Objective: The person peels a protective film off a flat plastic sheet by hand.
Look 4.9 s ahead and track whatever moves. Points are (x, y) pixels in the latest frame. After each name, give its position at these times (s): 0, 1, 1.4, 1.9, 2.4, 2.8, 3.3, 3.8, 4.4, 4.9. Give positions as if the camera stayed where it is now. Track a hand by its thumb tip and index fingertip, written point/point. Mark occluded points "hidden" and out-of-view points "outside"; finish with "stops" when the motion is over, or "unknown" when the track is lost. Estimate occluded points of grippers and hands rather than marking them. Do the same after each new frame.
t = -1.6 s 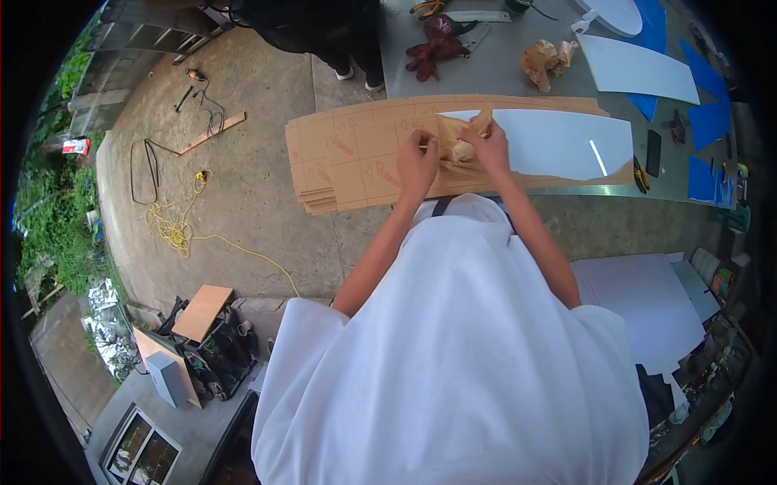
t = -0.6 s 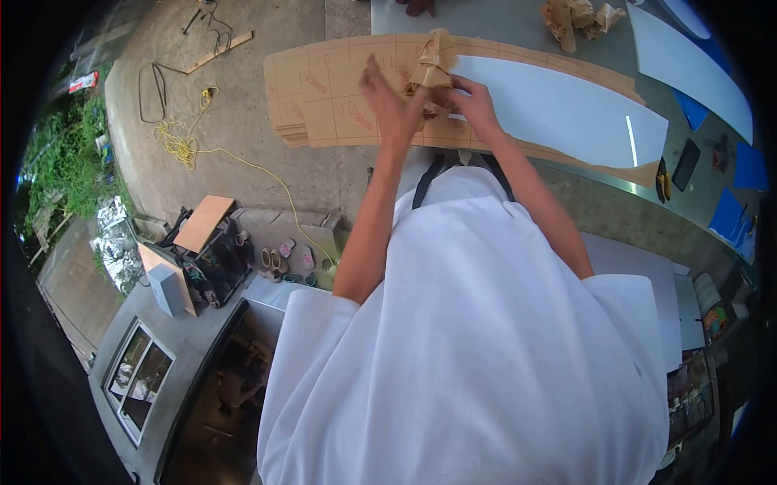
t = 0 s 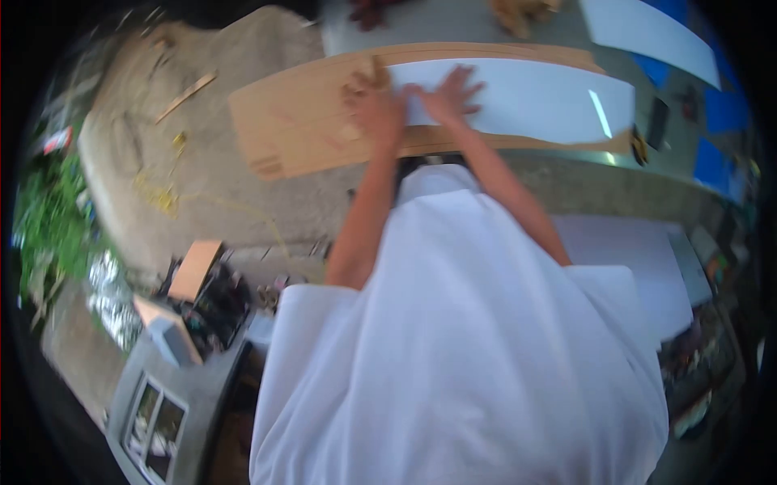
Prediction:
crumpled brown backing paper: (369, 82) (273, 126) (205, 162) (329, 120) (166, 193) (325, 120) (246, 153) (165, 216) (529, 1) outside
left hand: (403, 90)/(353, 73) (242, 139)/(240, 128) (198, 170)/(192, 158) (340, 126)/(323, 110) (167, 189)/(167, 187) (316, 140)/(316, 115) (240, 147)/(243, 140) (152, 197)/(159, 203) (308, 106)/(293, 79) (321, 79)/(274, 64)
right hand: (411, 84)/(462, 65) (403, 100)/(470, 64) unknown

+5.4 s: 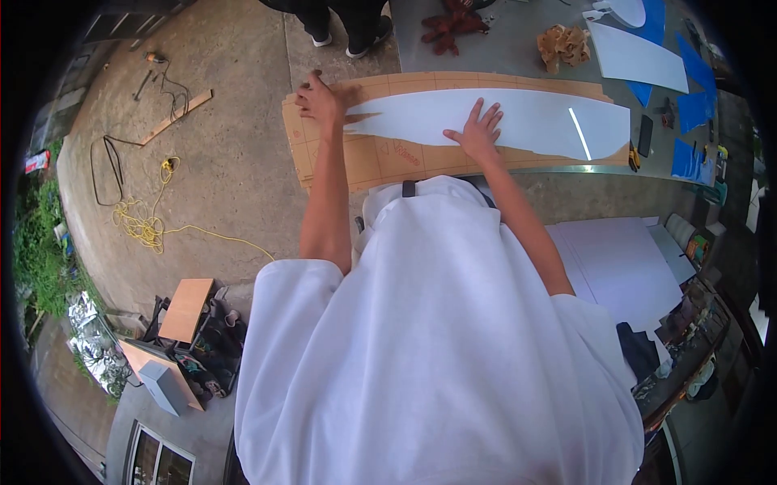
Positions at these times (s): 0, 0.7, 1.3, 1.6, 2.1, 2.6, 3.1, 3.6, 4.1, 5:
small brown paper scrap: hidden hidden hidden hidden hidden hidden (351, 101) (340, 105) (322, 115) (322, 112)
left hand: (363, 87)/(324, 69) (379, 88)/(377, 87) (346, 90)/(347, 91) (364, 97)/(363, 95) (335, 101)/(335, 97) (349, 93)/(348, 92) (357, 95)/(356, 93) (340, 102)/(339, 98) (317, 111)/(320, 111) (370, 114)/(318, 105)

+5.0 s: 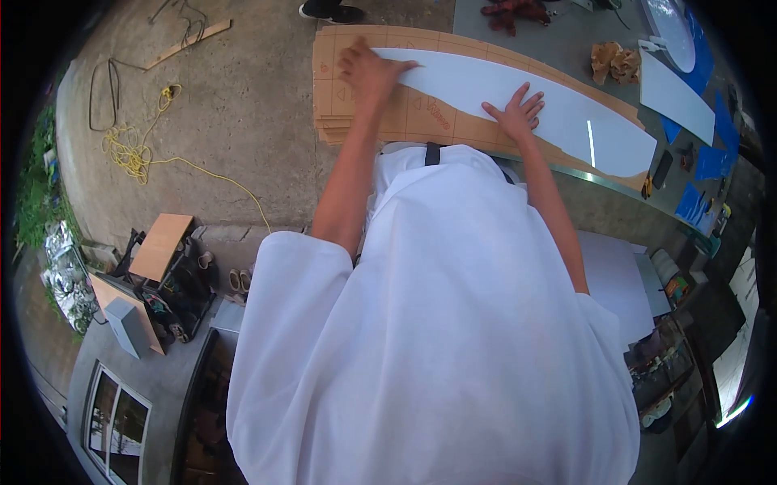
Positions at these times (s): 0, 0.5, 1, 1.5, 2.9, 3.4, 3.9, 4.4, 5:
small brown paper scrap: (361, 51) (367, 48) (353, 49) (357, 48) (352, 51) (385, 64) (344, 60) (359, 65) (337, 52)
left hand: (413, 65)/(358, 43) (417, 67)/(367, 37) (406, 64)/(353, 39) (412, 64)/(361, 35) (398, 65)/(349, 45) (413, 66)/(404, 67) (363, 57)/(355, 62) (371, 63)/(361, 64) (355, 51)/(351, 48)

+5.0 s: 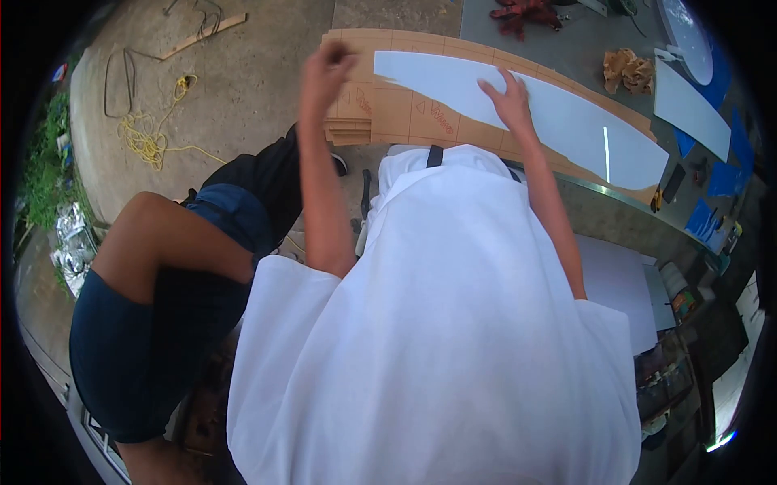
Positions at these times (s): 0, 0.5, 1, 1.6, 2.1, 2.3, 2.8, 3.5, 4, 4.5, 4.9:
small brown paper scrap: (342, 56) (476, 96) (651, 100) (577, 26) stops
long brown backing paper strip: hidden hidden hidden hidden hidden hidden hidden (406, 110) (406, 110) (394, 104) (390, 103)
left hand: (357, 58)/(353, 55) (467, 95)/(459, 92) (381, 75)/(371, 82) (376, 78)/(367, 83) (373, 77)/(367, 86) (373, 77)/(366, 86) (377, 82)/(364, 89) (380, 88)/(364, 93) (390, 115)/(369, 92) stops
right hand: (476, 84)/(508, 72) (487, 79)/(478, 85) (667, 86)/(657, 79) (523, 111)/(543, 101) (508, 115)/(535, 100) (508, 114)/(534, 100) (506, 113)/(533, 100) (506, 110)/(530, 97) (385, 85)/(378, 77) stops

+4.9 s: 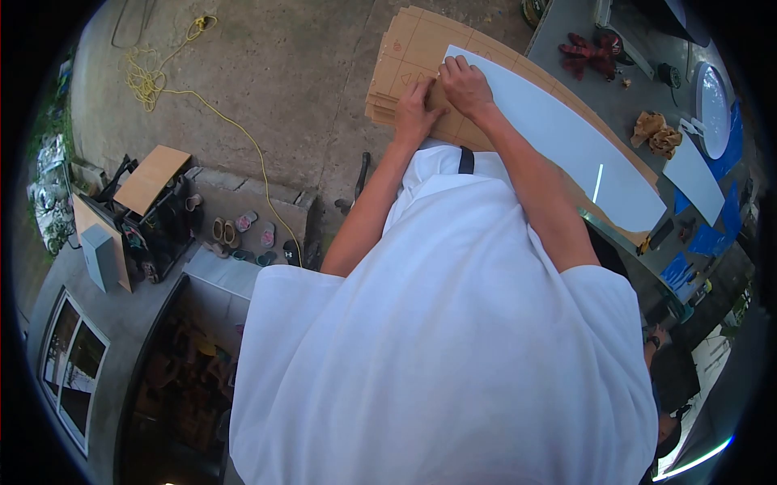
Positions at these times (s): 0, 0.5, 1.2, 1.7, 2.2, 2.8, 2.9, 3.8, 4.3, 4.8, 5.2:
long brown backing paper strip: (443, 97) (445, 97) (451, 108) (486, 126) (540, 173) (581, 223) (584, 226) (612, 222) (586, 212) (602, 248) (620, 273)
left hand: (447, 111)/(434, 81) (446, 111)/(433, 80) (445, 110)/(434, 79) (449, 108)/(437, 77) (448, 108)/(464, 90) (484, 128)/(467, 88) (482, 127)/(464, 88) (600, 179)/(593, 144) unknown
right hand: (449, 80)/(448, 74) (450, 81)/(448, 75) (461, 114)/(460, 100) (504, 152)/(497, 142) (573, 202)/(566, 202) (625, 278)/(619, 273) (627, 284)/(622, 280) (605, 214)/(612, 209) (600, 228)/(594, 228) (613, 274)/(609, 279) (629, 302)/(623, 306)

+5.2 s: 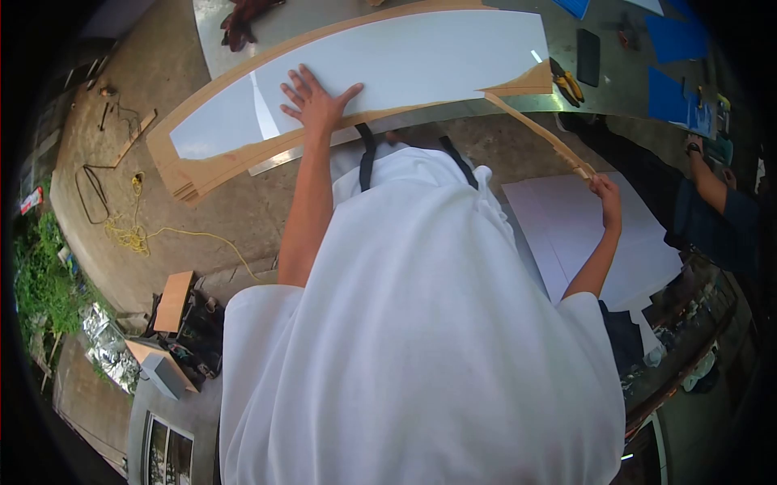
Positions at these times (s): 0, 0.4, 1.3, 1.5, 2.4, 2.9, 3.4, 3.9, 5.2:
long brown backing paper strip: (559, 145) (651, 228) (376, 44) (294, 10) outside outside outside outside hidden
right hand: (594, 176)/(592, 187) (663, 231)/(658, 223) (492, 89)/(495, 100) (470, 92)/(470, 105) (470, 96)/(467, 100) (458, 105)/(455, 109) (385, 144)/(388, 153) (381, 129)/(388, 116) (334, 129)/(333, 118)

